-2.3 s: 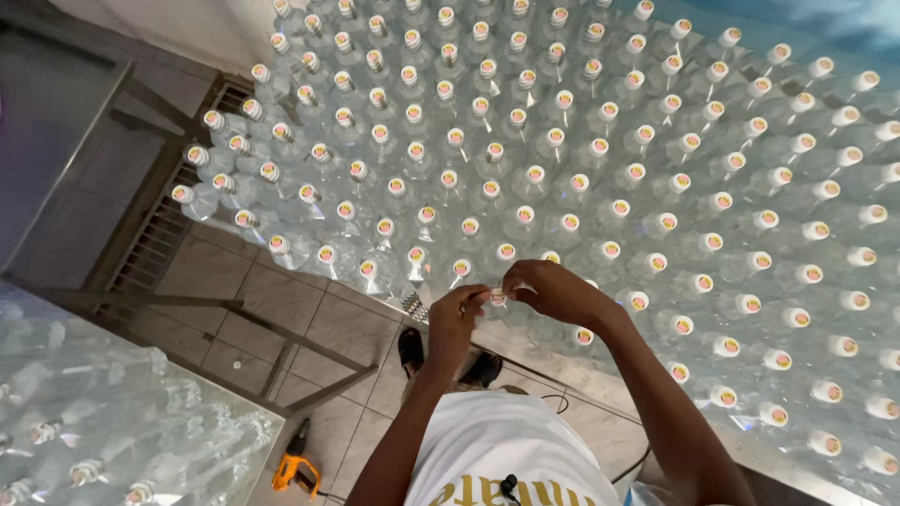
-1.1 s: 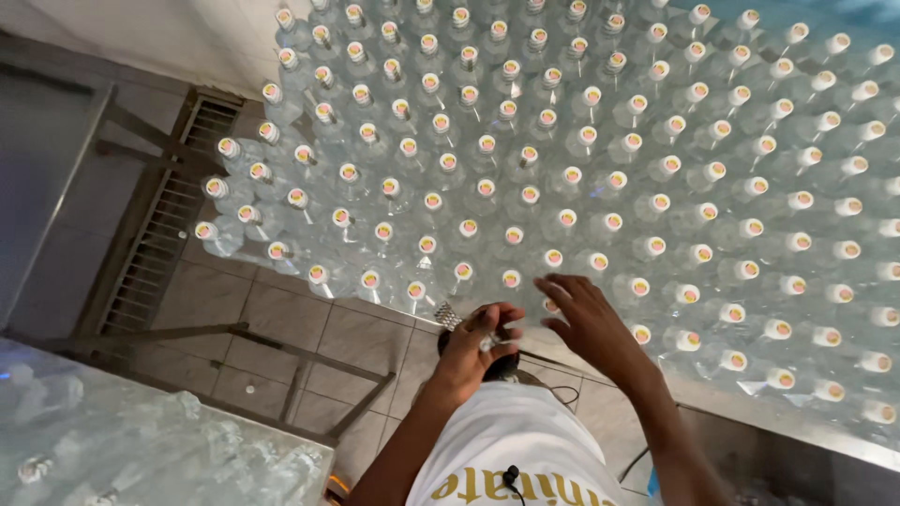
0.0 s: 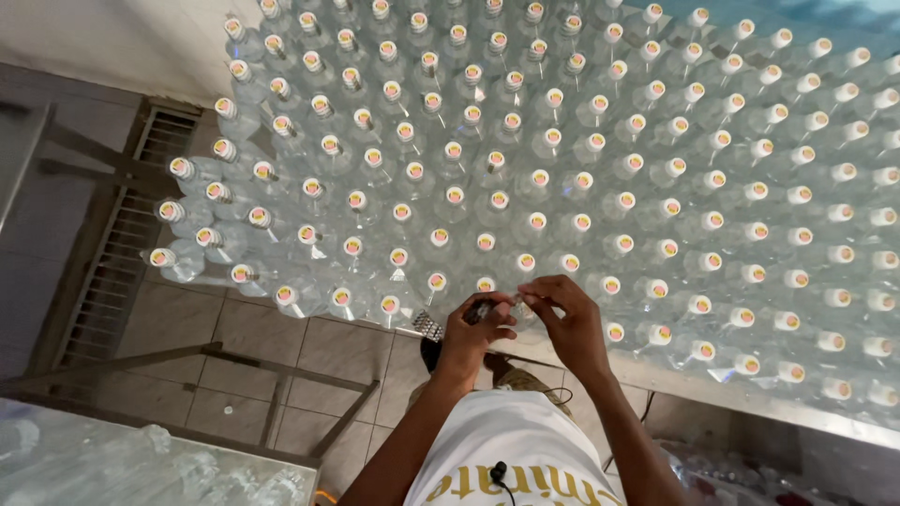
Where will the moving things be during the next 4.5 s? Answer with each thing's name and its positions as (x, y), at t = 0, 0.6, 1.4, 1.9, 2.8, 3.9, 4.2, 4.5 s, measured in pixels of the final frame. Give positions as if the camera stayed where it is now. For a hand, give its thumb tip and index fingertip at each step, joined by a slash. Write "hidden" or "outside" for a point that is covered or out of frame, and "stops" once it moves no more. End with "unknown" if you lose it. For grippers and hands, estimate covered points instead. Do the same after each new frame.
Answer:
bunch of clear printed cap seals: (482, 311) (497, 290) (464, 287) (465, 291) (477, 296) (502, 291) (486, 297) (482, 297)
clear plastic cap seal: (517, 302) (534, 274) (530, 259) stops
left hand: (505, 305)/(506, 297) (520, 283)/(519, 275) (490, 279)/(488, 268) (491, 283)/(491, 275) (463, 271)/(487, 268) (489, 268)/(505, 267) (476, 275)/(491, 273) (471, 277)/(487, 276)
right hand: (526, 296)/(523, 289) (548, 276)/(541, 260) (540, 260)/(526, 254) (528, 275)/(526, 265) (520, 280)/(517, 260) (550, 238)/(541, 218) (537, 210)/(527, 196) (544, 221)/(535, 209)

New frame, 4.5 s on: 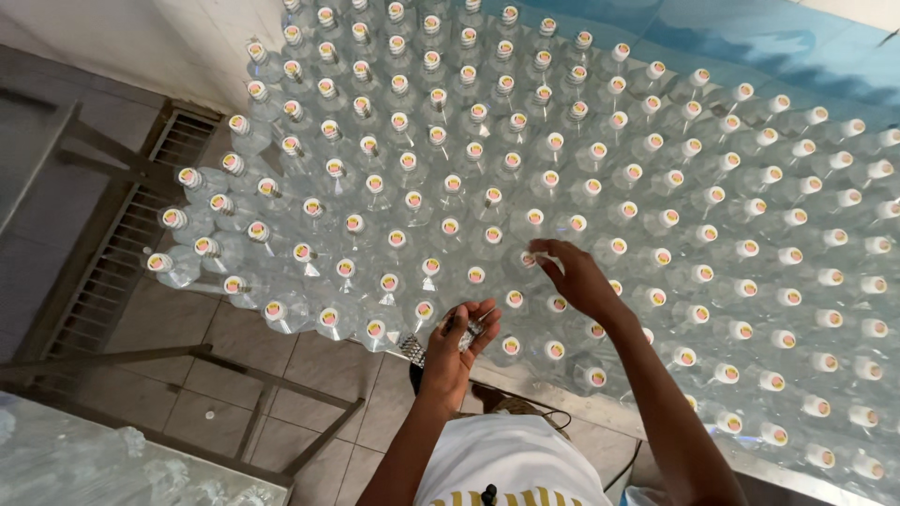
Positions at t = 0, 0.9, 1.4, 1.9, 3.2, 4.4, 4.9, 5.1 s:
clear plastic cap seal: hidden hidden hidden (492, 315) (535, 214) stops
left hand: (460, 309)/(475, 308) (456, 316)/(472, 313) (462, 306)/(485, 297) (469, 305)/(485, 300) (442, 310)/(455, 307) stops
right hand: (536, 260)/(528, 246) (537, 276)/(523, 238) (469, 329)/(478, 301) (495, 320)/(485, 301) (542, 210)/(535, 196) (533, 224)/(527, 208) (533, 226)/(523, 200) (531, 227)/(524, 211)

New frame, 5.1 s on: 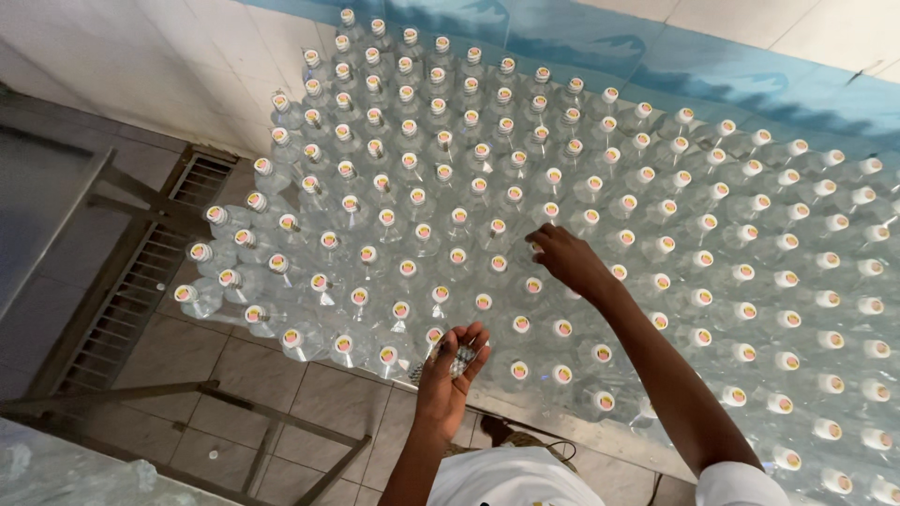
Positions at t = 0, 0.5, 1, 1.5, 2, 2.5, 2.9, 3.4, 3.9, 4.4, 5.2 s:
bunch of clear printed cap seals: (463, 360) (470, 344) (491, 347) (471, 345) (462, 347) (478, 344) (476, 344) (482, 319) (491, 316) (472, 337) (469, 343)
clear plastic cap seal: hidden hidden (498, 331) (533, 275) (553, 201) (554, 212) stops
clear plastic cap seal: hidden hidden hidden hidden hidden hidden hidden hidden (507, 285) (557, 172) (559, 175)
left hand: (450, 337)/(464, 334) (457, 324)/(476, 315) (483, 322)/(499, 314) (464, 323)/(480, 323) (449, 325)/(466, 322) (468, 323)/(482, 320) (468, 320)/(480, 318) (468, 297)/(489, 292) (475, 300)/(493, 300) (457, 317)/(475, 312) (456, 321)/(472, 317)
right hand: (536, 258)/(529, 242) (518, 291)/(516, 287) (497, 331)/(494, 319) (538, 278)/(528, 275) (558, 196)/(551, 192) (559, 219)/(546, 202) (549, 221)/(543, 205) (488, 314)/(485, 299) (520, 289)/(511, 276) (559, 168)/(555, 160) (554, 182)/(555, 165)

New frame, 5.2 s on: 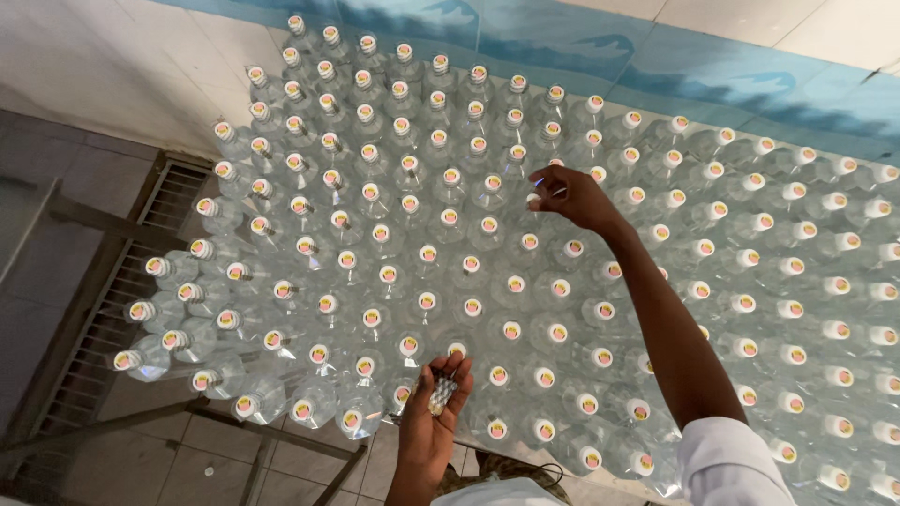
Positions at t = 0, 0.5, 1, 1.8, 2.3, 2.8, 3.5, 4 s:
bunch of clear printed cap seals: (442, 394) (442, 393) (445, 387) (477, 399) (478, 393) (456, 407) (468, 409) (466, 412)
clear plastic cap seal: hidden hidden hidden (485, 384) (533, 348) (607, 93) (598, 103) (594, 102)
left hand: (426, 372)/(445, 362) (425, 370)/(444, 362) (427, 366)/(447, 357) (462, 375)/(490, 358) (466, 368)/(484, 364) (442, 385)/(455, 372) (447, 385)/(463, 377) (447, 387)/(462, 379)
right hand: (530, 206)/(531, 185) (529, 211)/(521, 196) (533, 221)/(530, 186) (489, 386)/(478, 368) (540, 354)/(530, 329) (616, 91)/(608, 76) (592, 104)/(593, 96) (592, 108)/(588, 96)

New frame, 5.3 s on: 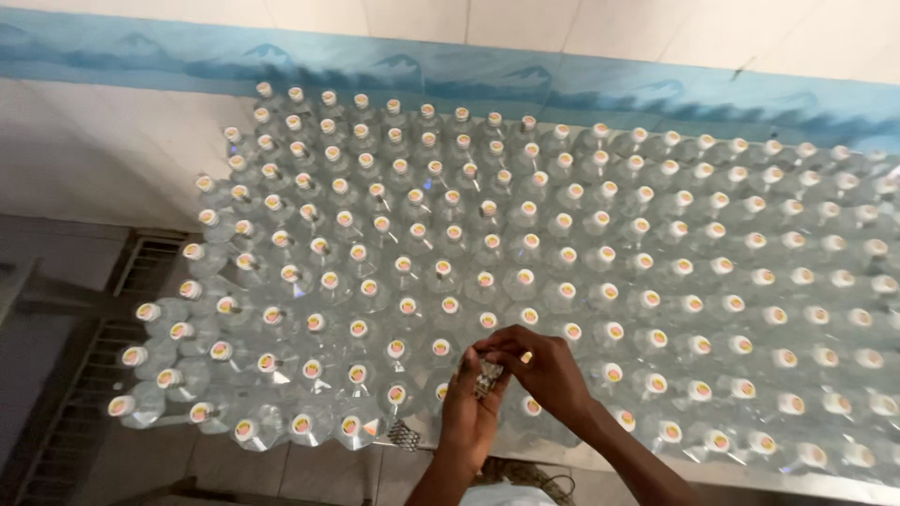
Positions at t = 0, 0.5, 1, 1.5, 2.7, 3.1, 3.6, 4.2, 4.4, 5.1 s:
bunch of clear printed cap seals: (488, 375) (461, 375) (450, 392) (459, 384) (478, 353) (487, 367) (465, 374) (456, 373) (456, 376) (452, 384)
clear plastic cap seal: (489, 357) (547, 199) (533, 140) (536, 148) stops
clear plastic cap seal: hidden hidden hidden hidden hidden (490, 349) (552, 190) (543, 174) stops
left hand: (469, 353)/(483, 344) (441, 354)/(461, 344) (430, 371)/(445, 363) (438, 362)/(454, 356) (461, 326)/(479, 316) (469, 347)/(489, 333) (445, 350)/(465, 344) (438, 353)/(453, 348) (437, 355)/(451, 349) (432, 364)/(447, 356)
right hand: (489, 355)/(482, 347) (559, 196)/(551, 189) (536, 135)/(533, 132) (541, 150)/(531, 132) (479, 346)/(482, 329) (500, 354)/(491, 336) (558, 187)/(557, 182) (546, 170)/(543, 168) (551, 172)/(546, 171) (542, 188)/(540, 176)

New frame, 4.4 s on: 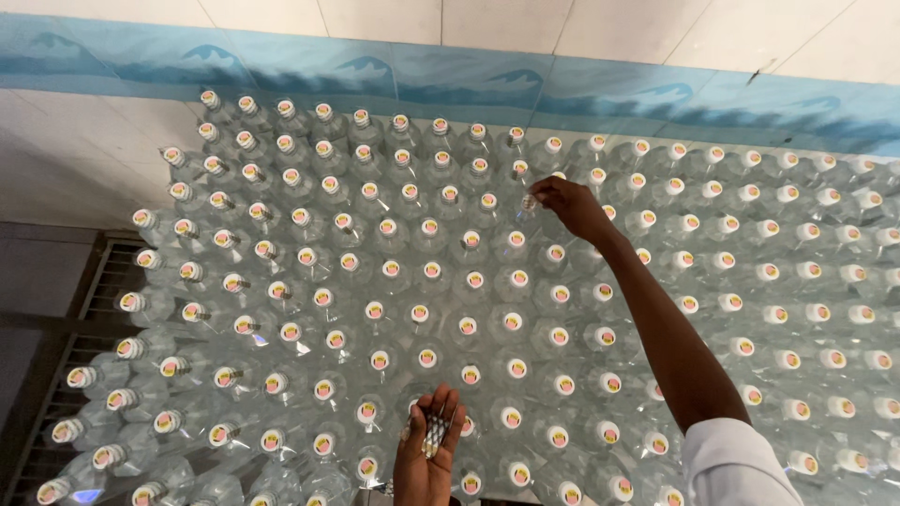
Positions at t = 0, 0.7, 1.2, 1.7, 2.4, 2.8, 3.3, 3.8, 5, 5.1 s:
bunch of clear printed cap seals: (435, 434) (431, 441) (424, 447) (423, 446) (421, 449) (417, 450) (452, 450) (459, 474) (419, 467) (422, 467)
clear plastic cap seal: hidden hidden hidden hidden hidden hidden hidden (464, 459) (517, 238) (518, 238)
left hand: (414, 411)/(429, 402) (408, 419)/(425, 408) (402, 426)/(419, 412) (403, 425)/(420, 410) (400, 428)/(415, 415) (396, 427)/(414, 412) (436, 420)/(464, 390) (439, 456)/(466, 430) (396, 446)/(413, 434) (400, 445)/(417, 432)
right hand: (540, 196)/(534, 192) (531, 212)/(528, 197) (530, 216)/(523, 182) (530, 215)/(524, 195) (548, 213)/(526, 204) (548, 219)/(537, 202) (453, 447)/(461, 428) (469, 470)/(455, 455) (522, 236)/(518, 232) (527, 245)/(519, 225)

